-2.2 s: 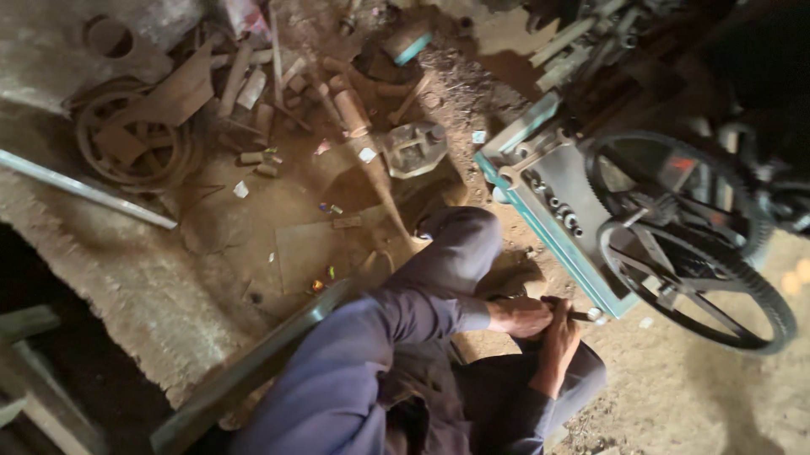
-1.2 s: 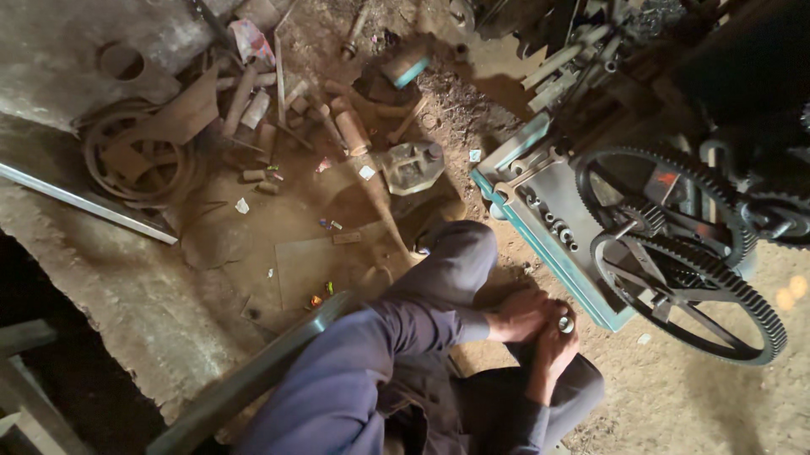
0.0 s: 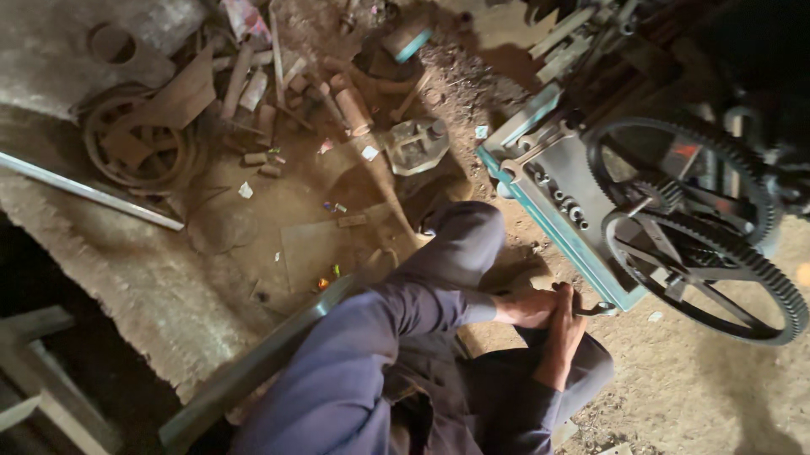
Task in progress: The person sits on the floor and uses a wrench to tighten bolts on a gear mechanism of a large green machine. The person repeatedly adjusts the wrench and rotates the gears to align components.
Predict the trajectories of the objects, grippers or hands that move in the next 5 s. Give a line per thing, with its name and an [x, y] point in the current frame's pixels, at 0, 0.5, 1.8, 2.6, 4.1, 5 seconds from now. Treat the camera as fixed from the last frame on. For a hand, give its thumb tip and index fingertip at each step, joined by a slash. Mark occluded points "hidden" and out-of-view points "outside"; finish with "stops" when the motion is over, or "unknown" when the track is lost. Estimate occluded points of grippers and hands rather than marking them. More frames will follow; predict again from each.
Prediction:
dark metal ring wrench: [571, 312] [571, 314] [525, 312] [536, 317] stops
left hand: [557, 317]/[554, 311] [561, 312]/[565, 298] [548, 300]/[552, 309] [562, 313]/[568, 321] [555, 303]/[562, 313] [559, 304]/[563, 314]
right hand: [567, 291]/[555, 290] [571, 293]/[555, 297] [542, 280]/[536, 273] [557, 283]/[544, 276] stops

